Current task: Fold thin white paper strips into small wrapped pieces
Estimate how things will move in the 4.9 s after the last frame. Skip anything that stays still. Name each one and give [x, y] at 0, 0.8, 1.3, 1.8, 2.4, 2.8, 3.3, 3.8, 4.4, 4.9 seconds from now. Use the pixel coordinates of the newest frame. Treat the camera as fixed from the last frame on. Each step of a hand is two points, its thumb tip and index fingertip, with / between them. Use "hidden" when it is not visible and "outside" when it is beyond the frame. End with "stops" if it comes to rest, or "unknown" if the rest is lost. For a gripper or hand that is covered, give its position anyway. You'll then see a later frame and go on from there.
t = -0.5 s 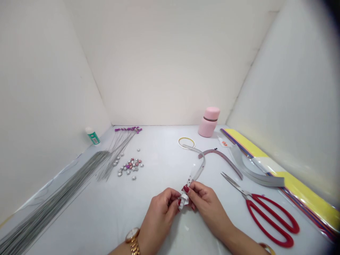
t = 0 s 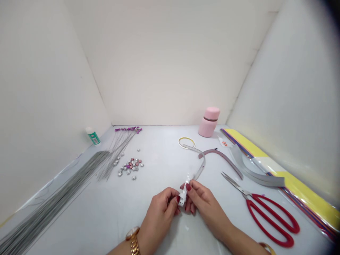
left hand: [177, 198]/[182, 206] [181, 197]/[182, 197] [178, 198]/[182, 195] [181, 202]/[188, 212] [182, 201]/[188, 217] [178, 201]/[184, 203] [179, 200]/[184, 210] [178, 194]/[182, 207] [184, 203]/[191, 215] [181, 202]/[187, 209]

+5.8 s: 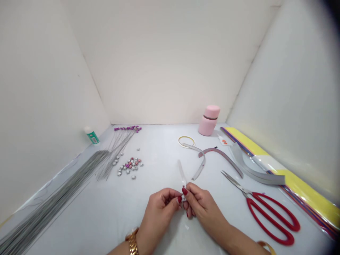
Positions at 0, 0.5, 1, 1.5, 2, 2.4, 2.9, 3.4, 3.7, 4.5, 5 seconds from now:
left hand: [181, 198]/[185, 202] [181, 193]/[182, 195] [180, 200]/[186, 202] [179, 200]/[184, 205] [177, 199]/[180, 200] [177, 197]/[183, 197] [177, 195]/[180, 188] [179, 197]/[182, 191] [182, 194]/[183, 194] [184, 193]/[181, 199] [181, 192]/[179, 200]
right hand: [185, 189]/[187, 203] [184, 192]/[184, 203] [184, 188]/[186, 198] [184, 188]/[184, 196] [183, 188]/[185, 197] [183, 188]/[184, 196] [183, 188]/[183, 194] [183, 190]/[184, 204] [183, 191]/[183, 203] [184, 189]/[184, 200] [183, 191]/[184, 203]

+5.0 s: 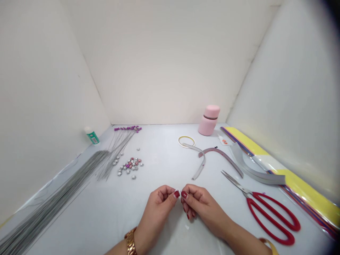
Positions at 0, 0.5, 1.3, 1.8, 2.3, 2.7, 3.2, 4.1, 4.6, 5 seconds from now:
left hand: [181, 192]/[179, 200] [180, 192]/[179, 200] [179, 193]/[179, 195] [180, 192]/[178, 199] [178, 191]/[178, 198] [178, 192]/[178, 199] [180, 195]/[180, 202] [179, 196]/[181, 194] [173, 196]/[178, 190] [179, 195]/[179, 197]
right hand: [183, 191]/[184, 203] [183, 191]/[185, 202] [182, 195]/[182, 206] [183, 192]/[183, 203] [181, 195]/[181, 202] [181, 196]/[181, 201] [182, 193]/[183, 201] [183, 190]/[184, 199] [185, 188]/[185, 194] [182, 192]/[181, 199]

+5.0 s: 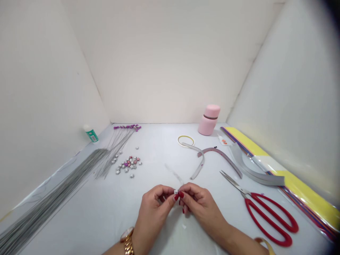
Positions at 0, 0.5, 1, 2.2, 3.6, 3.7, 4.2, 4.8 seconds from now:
silvery white paper strip: [176, 191] [179, 193] [175, 192] [179, 198] [177, 194] stops
right hand: [180, 192]/[179, 198] [183, 190]/[179, 187] [176, 194]/[177, 205] [181, 191]/[178, 211] [180, 193]/[179, 208] [179, 194]/[179, 209] [176, 196]/[177, 209] [178, 195]/[176, 210]

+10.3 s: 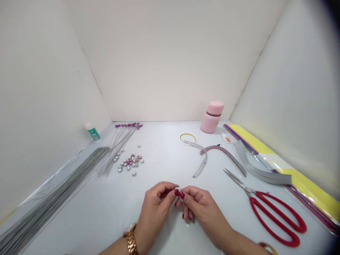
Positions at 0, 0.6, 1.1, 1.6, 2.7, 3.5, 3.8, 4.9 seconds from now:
right hand: [180, 191]/[179, 204] [181, 190]/[176, 197] [180, 191]/[178, 202] [177, 197]/[179, 206] [179, 194]/[180, 199] [182, 189]/[182, 196] [183, 190]/[183, 189] [182, 190]/[185, 191]

